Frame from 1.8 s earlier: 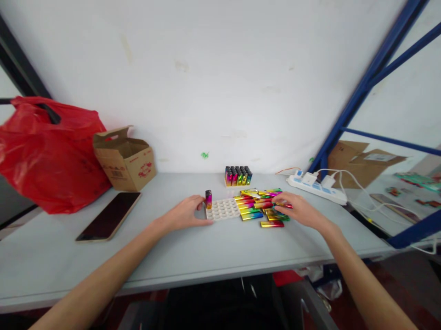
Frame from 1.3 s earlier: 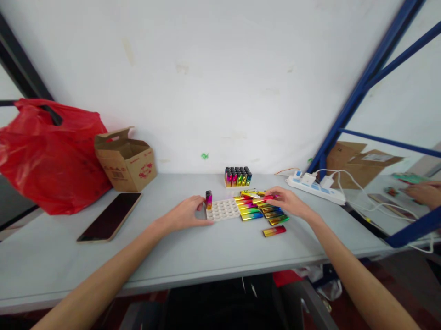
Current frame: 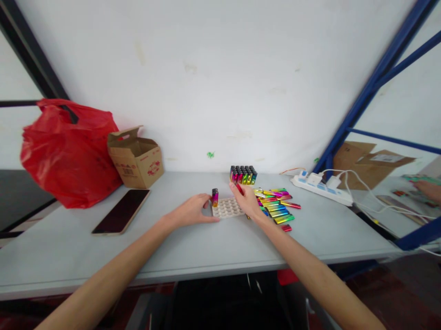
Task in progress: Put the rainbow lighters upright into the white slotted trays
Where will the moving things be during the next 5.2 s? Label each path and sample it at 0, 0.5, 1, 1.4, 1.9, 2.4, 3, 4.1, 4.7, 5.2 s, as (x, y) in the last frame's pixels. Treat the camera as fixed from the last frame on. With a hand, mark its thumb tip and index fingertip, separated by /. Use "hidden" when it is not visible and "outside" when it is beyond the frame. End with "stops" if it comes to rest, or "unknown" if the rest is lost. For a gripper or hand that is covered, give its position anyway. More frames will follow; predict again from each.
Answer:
white slotted tray: (227, 208) (226, 208) (224, 211) (218, 213) (228, 207) (228, 207) (228, 208) (222, 213) (229, 208) (229, 208)
red and gold lighter: (239, 189) (235, 191) (224, 198) (215, 202) (216, 202) (216, 202) (216, 202) hidden hidden hidden
silver and gold lighter: hidden hidden hidden (254, 193) (255, 192) (236, 178) (234, 190) (218, 205) stops
right hand: (230, 184)/(238, 196) (227, 188)/(231, 197) (219, 196)/(224, 203) (213, 204)/(220, 203) (257, 194)/(256, 194) (235, 179)/(236, 179) (225, 187)/(237, 198) (213, 203)/(220, 208) (249, 185)/(243, 184) (253, 190)/(250, 190)

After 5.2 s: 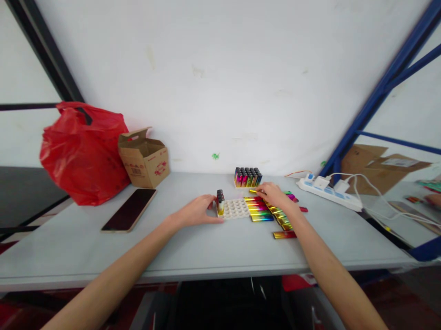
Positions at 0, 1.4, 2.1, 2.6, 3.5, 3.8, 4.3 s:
white slotted tray: (234, 209) (232, 210) (227, 215) (229, 214) (232, 212) stops
silver and gold lighter: (257, 192) (241, 194) (225, 208) (221, 207) (217, 209) stops
red and gold lighter: hidden hidden hidden hidden (253, 184) (248, 190) (242, 187)
right hand: (258, 192)/(255, 192) (233, 192)/(238, 202) (220, 209)/(224, 212) (218, 214)/(226, 213) (255, 186)/(253, 186) (249, 178)/(248, 185) (233, 183)/(238, 194)

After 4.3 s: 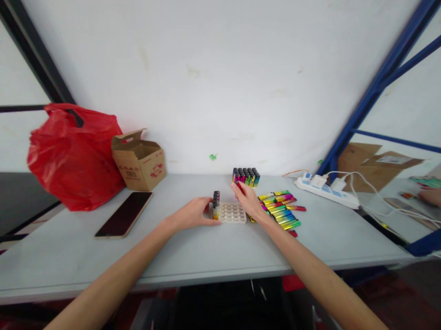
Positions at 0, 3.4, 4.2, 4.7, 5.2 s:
red and gold lighter: (240, 188) (225, 197) stops
red and gold lighter: (291, 234) (286, 235) (247, 186) (244, 192) (244, 193)
left hand: (222, 223)/(212, 212) (206, 295)/(210, 281) (218, 224)/(215, 206) (223, 222)/(218, 207) (222, 223)/(214, 209)
right hand: (232, 185)/(237, 195) (290, 241)/(281, 233) (247, 174)/(244, 181) (240, 183)/(245, 197) (242, 183)/(246, 197)

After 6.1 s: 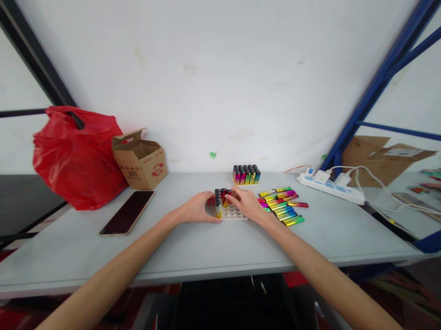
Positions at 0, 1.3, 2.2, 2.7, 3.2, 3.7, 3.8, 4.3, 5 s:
silver and gold lighter: (267, 193) (251, 172) (241, 186) (233, 201) (225, 202) stops
magenta and gold lighter: hidden hidden hidden hidden (285, 195) (285, 195) (286, 195) (268, 180) (242, 196)
right hand: (224, 196)/(228, 199) (251, 174)/(250, 173) (236, 183)/(243, 195) (228, 193)/(236, 201) (223, 203)/(229, 204) (290, 197)/(278, 192) (291, 198)/(282, 196) (267, 175)/(267, 179) (237, 183)/(244, 201)

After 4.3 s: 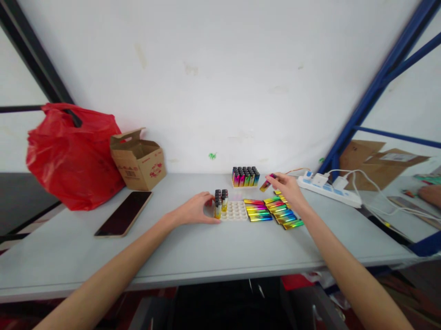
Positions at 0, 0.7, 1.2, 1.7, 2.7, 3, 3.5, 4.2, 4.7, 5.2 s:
magenta and gold lighter: (268, 182) (241, 198) (240, 198) (227, 206) (225, 207) (225, 207) (225, 207) (225, 207) hidden hidden
green and gold lighter: hidden (272, 200) (272, 200) (272, 200) (270, 196) (262, 184) (249, 183) (242, 194) (227, 210) (221, 211)
right hand: (267, 177)/(266, 181) (237, 185)/(243, 203) (236, 185)/(232, 196) (224, 204)/(227, 205) (274, 198)/(271, 198) (264, 181)/(263, 176) (240, 182)/(240, 187) (236, 193)/(240, 201) (222, 212)/(232, 214) (254, 188)/(255, 193)

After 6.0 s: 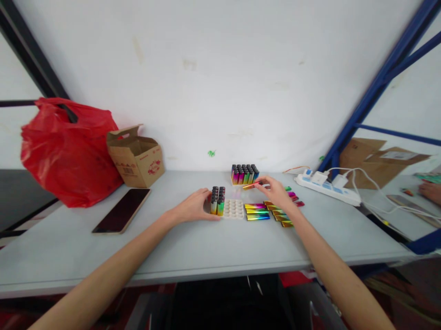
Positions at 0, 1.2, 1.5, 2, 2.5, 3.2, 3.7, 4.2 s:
red and gold lighter: (252, 186) (237, 193) (233, 194) (230, 195) stops
green and gold lighter: (289, 224) (289, 224) (289, 224) (289, 224) (289, 224) (289, 224) (297, 221) (323, 212)

